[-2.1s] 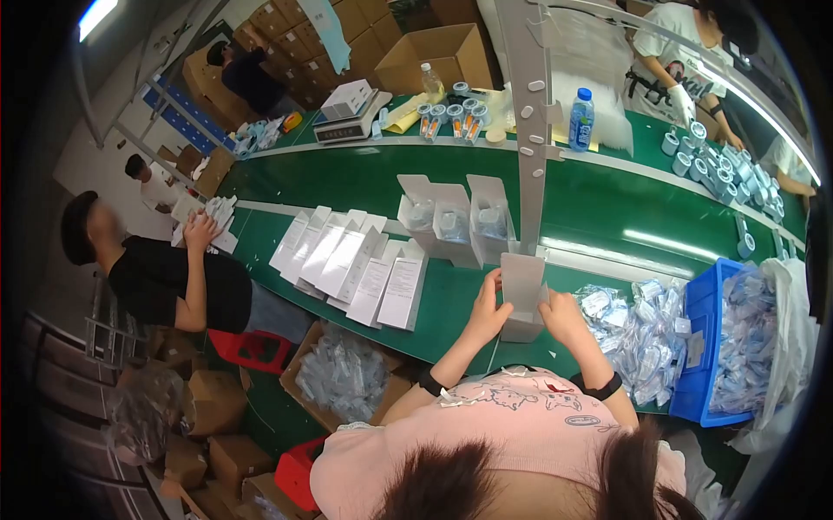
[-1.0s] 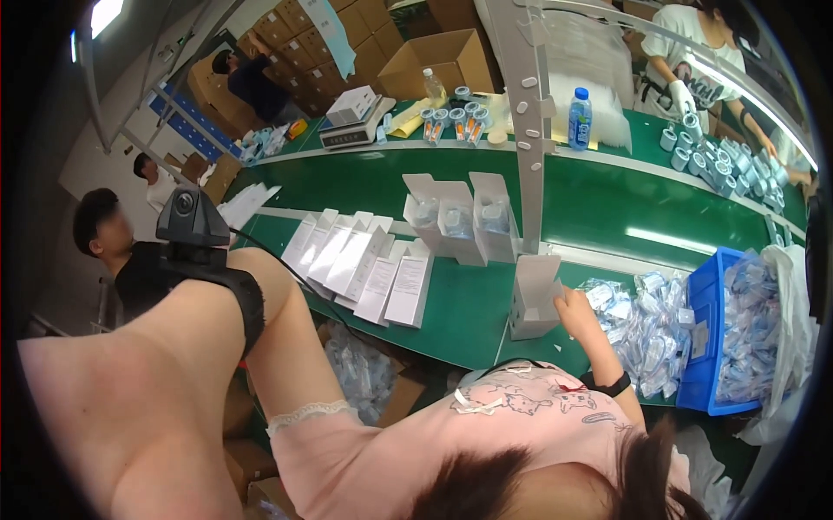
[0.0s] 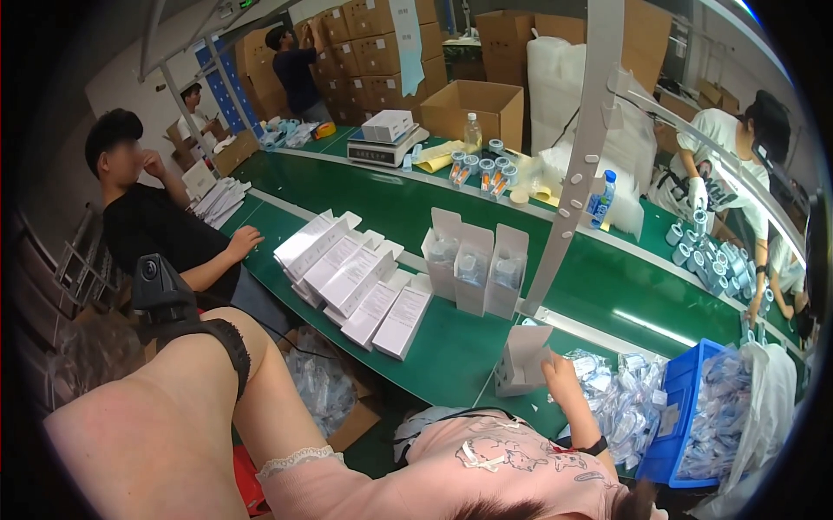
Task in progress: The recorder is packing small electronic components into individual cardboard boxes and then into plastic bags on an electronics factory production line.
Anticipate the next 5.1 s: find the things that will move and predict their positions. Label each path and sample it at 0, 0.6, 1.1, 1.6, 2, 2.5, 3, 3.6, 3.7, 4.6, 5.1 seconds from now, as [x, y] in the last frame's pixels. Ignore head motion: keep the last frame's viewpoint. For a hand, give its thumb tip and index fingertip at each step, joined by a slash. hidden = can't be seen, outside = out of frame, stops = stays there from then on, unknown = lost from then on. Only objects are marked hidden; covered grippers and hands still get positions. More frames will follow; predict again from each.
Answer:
white cardboard box: [523, 361] [522, 365] [512, 358] [514, 365] [516, 360] [512, 342] stops
filled white cardboard box: [442, 256] [442, 256] [442, 256] [442, 256] [442, 256] [442, 256] [442, 256] [444, 245] [444, 241] [460, 186] [491, 159]
filled white cardboard box: [472, 269] [472, 269] [472, 269] [472, 269] [472, 269] [472, 269] [472, 269] [473, 263] [473, 259] [477, 194] [495, 174]
filled white cardboard box: [506, 272] [506, 272] [506, 272] [506, 272] [506, 272] [506, 272] [506, 272] [506, 272] [506, 272] [506, 272] [510, 232]
left hand: [203, 345]/[80, 334] [217, 362]/[121, 361] [420, 392]/[378, 387] [504, 369]/[488, 345] [503, 351]/[494, 333] [497, 333]/[491, 328] [468, 277]/[466, 258] [459, 229]/[460, 225] [456, 226]/[457, 222] [470, 176]/[477, 160] [498, 212]/[504, 209]
right hand: [544, 362]/[541, 353] [543, 365]/[540, 357] [532, 363]/[532, 347] [530, 368]/[537, 343] [534, 365]/[534, 350] [538, 349]/[533, 337] stops

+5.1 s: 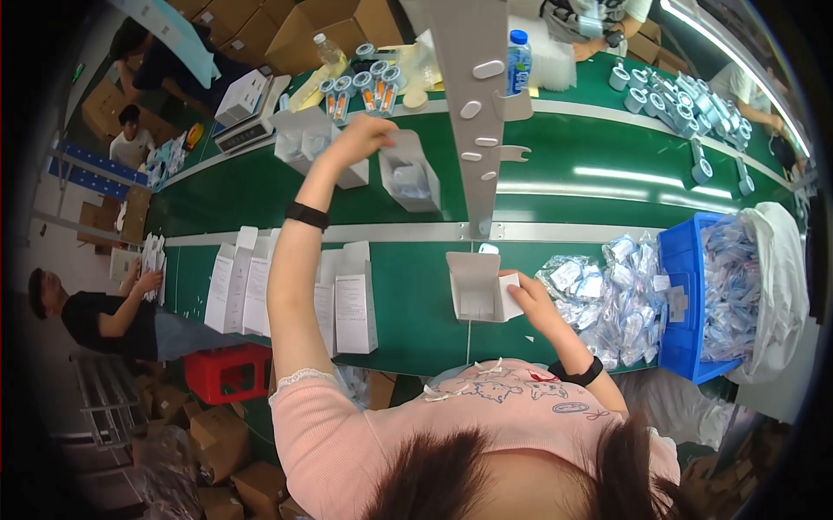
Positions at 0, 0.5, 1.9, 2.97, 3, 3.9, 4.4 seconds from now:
white cardboard box: [480, 289] [475, 291] [495, 296] [500, 274] [498, 271] [502, 268] [493, 280]
filled white cardboard box: [411, 175] [293, 172] stops
bubble-wrapped blue device: hidden [600, 71] [601, 160] [575, 248] [574, 251] [515, 297] [504, 303]
small plastic accessory packet: hidden hidden hidden hidden hidden [565, 261] [502, 296]
left hand: [390, 146]/[396, 137] [361, 175]/[344, 145] [503, 329]/[477, 268] [530, 300]/[497, 272] [529, 299]/[494, 274] [498, 299]/[482, 274] [475, 272]/[468, 270]
right hand: [510, 288]/[497, 278] [504, 288]/[493, 276] [594, 174]/[592, 167] [582, 242]/[631, 217] [566, 251]/[617, 226] [571, 268]/[574, 250] [521, 298]/[506, 294]

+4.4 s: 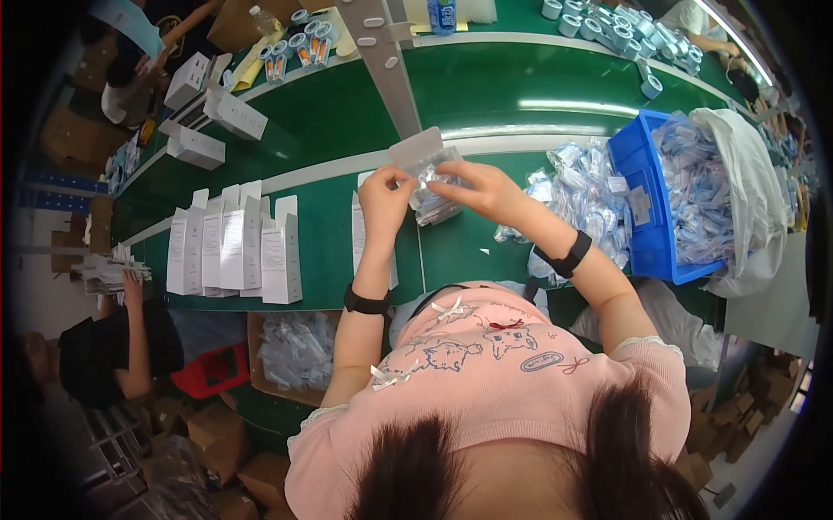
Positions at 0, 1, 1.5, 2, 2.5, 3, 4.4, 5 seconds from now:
white cardboard box: [428, 182] [441, 157] [440, 4] [326, 85] stops
white cardboard box: [361, 234] [361, 234] [377, 227] [376, 227] [431, 207] [428, 185] [452, 169] [443, 166]
bubble-wrapped blue device: [432, 186] [442, 165] [446, 46] hidden hidden hidden hidden hidden
bubble-wrapped blue device: hidden hidden hidden outside outside [582, 96] [545, 132] [483, 161]
left hand: [412, 181]/[404, 180] [413, 192]/[395, 168] [402, 243]/[373, 207] [396, 241]/[368, 204] [445, 235]/[404, 180] [439, 219]/[409, 163] [479, 204]/[441, 179] [467, 204]/[421, 179]
right hand: [459, 193]/[439, 186] [451, 213]/[462, 146] [442, 79]/[469, 32] [443, 131]/[443, 102] [448, 224]/[449, 176] [543, 97]/[551, 78] [637, 62]/[607, 81] [507, 112]/[514, 127]

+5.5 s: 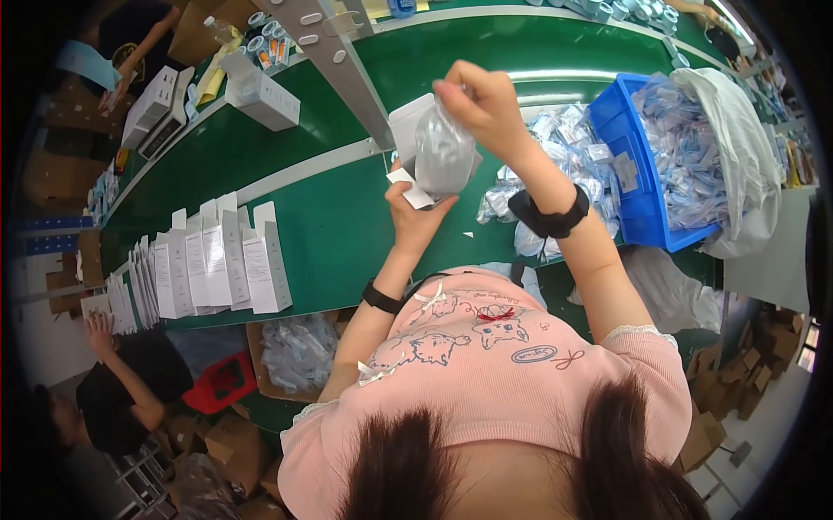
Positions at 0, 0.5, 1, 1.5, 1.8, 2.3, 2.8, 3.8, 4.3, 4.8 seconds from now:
white cardboard box: [419, 162] [415, 155] [406, 158] [414, 157] [404, 155] [396, 157] [408, 149] [297, 83] stops
white cardboard box: [267, 268] [267, 268] [267, 268] [267, 268] [267, 268] [267, 268] [266, 262] [393, 249] [406, 227] [419, 184]
bubble-wrapped blue device: [444, 153] [435, 135] [414, 168] [411, 157] [408, 159] [403, 163] [411, 160] [385, 41] [385, 41] hidden
bubble-wrapped blue device: hidden hidden hidden hidden hidden hidden outside outside [495, 54] [525, 68]
small plastic accessory packet: hidden hidden hidden [537, 102] [407, 168] [414, 176] [431, 175] hidden hidden hidden
left hand: [454, 198]/[408, 184] [460, 180]/[411, 174] [430, 194]/[386, 170] [403, 168]/[389, 169] [400, 167]/[387, 169] [394, 172]/[383, 165] [287, 263]/[254, 246] [403, 247]/[384, 210] [416, 248]/[391, 189] [432, 209]/[400, 163]
right hand: [435, 87]/[451, 102] [476, 76]/[473, 98] [568, 100]/[576, 94] [545, 105]/[541, 93] [428, 183]/[422, 173] [440, 213]/[430, 192] [429, 198]/[424, 133] [458, 44]/[463, 20] [488, 56]/[496, 21] [572, 55]/[571, 26]

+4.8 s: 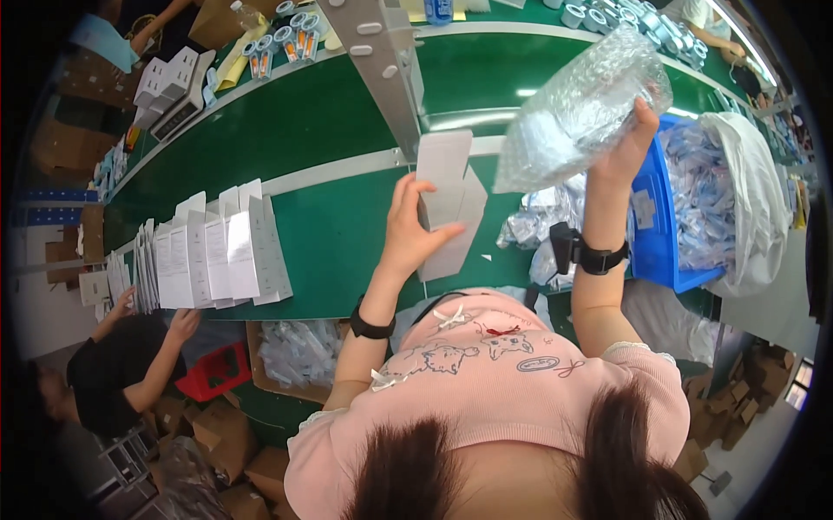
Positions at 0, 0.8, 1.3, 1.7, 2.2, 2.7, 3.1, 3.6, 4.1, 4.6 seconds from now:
white cardboard box: [449, 208] [431, 202] [418, 209] [414, 204] [428, 192] [425, 24] [271, 95] stops
white cardboard box: [267, 251] [267, 251] [267, 251] [267, 251] [267, 245] [372, 240] [373, 246] [389, 242] [398, 247] [429, 230]
bubble-wrapped blue device: [579, 114] [454, 222] [428, 225] [431, 207] [434, 187] [431, 26] hidden hidden hidden hidden
bubble-wrapped blue device: hidden hidden hidden hidden hidden hidden hidden outside outside [514, 102]
small plastic accessory packet: hidden hidden [536, 148] [417, 208] [437, 219] hidden hidden hidden hidden hidden
left hand: [458, 233]/[431, 183] [452, 228]/[406, 215] [417, 216]/[407, 211] [405, 205]/[397, 206] [278, 252]/[244, 226] [394, 265]/[358, 236] [381, 224]/[349, 200] [397, 215]/[367, 191] [400, 220]/[369, 192] [438, 241]/[419, 187]
right hand: [620, 103]/[621, 70] [543, 129]/[547, 111] [536, 145]/[546, 130] [430, 243]/[423, 233] [439, 233]/[446, 170] [416, 64]/[452, 19] [439, 152]/[450, 105] [436, 229]/[438, 187] [464, 192]/[460, 173] [517, 79]/[533, 60]

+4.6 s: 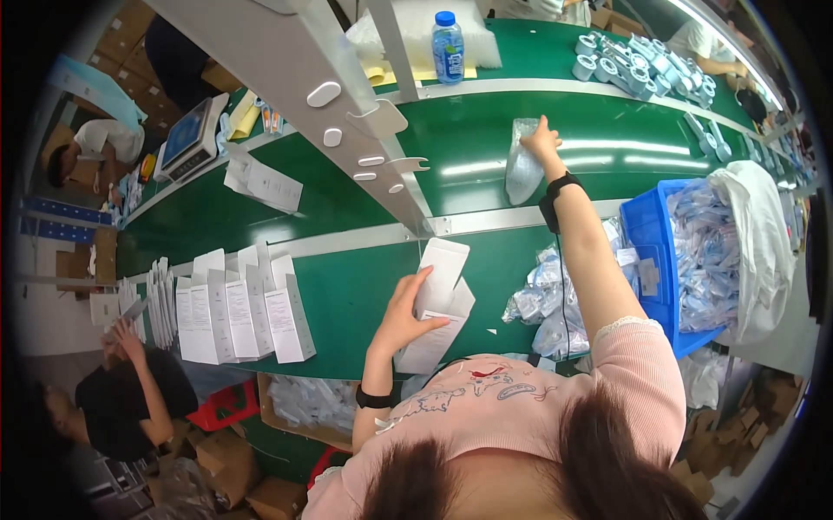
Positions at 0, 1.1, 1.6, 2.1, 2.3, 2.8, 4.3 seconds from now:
white cardboard box: [436, 309] [457, 267] [438, 283] [435, 277] [435, 272] [452, 279] [401, 128]
white cardboard box: [288, 318] [288, 318] [288, 318] [288, 318] [288, 318] [288, 318] [364, 314]
bubble-wrapped blue device: [525, 162] [495, 292] [447, 306] [434, 303] [441, 301] [457, 295] hidden
small plastic accessory packet: hidden hidden [599, 227] [434, 305] [435, 292] [462, 297] hidden
left hand: [445, 318]/[428, 266] [485, 307]/[434, 276] [454, 309]/[429, 287] [427, 280]/[418, 276] [424, 280]/[415, 277] [438, 275]/[429, 277] [374, 337]/[349, 300]
right hand: [527, 136]/[544, 115] [518, 290]/[505, 258] [596, 222]/[607, 212] [462, 309]/[458, 301] [460, 320]/[452, 303] [474, 313]/[493, 257] [552, 175]/[561, 157]

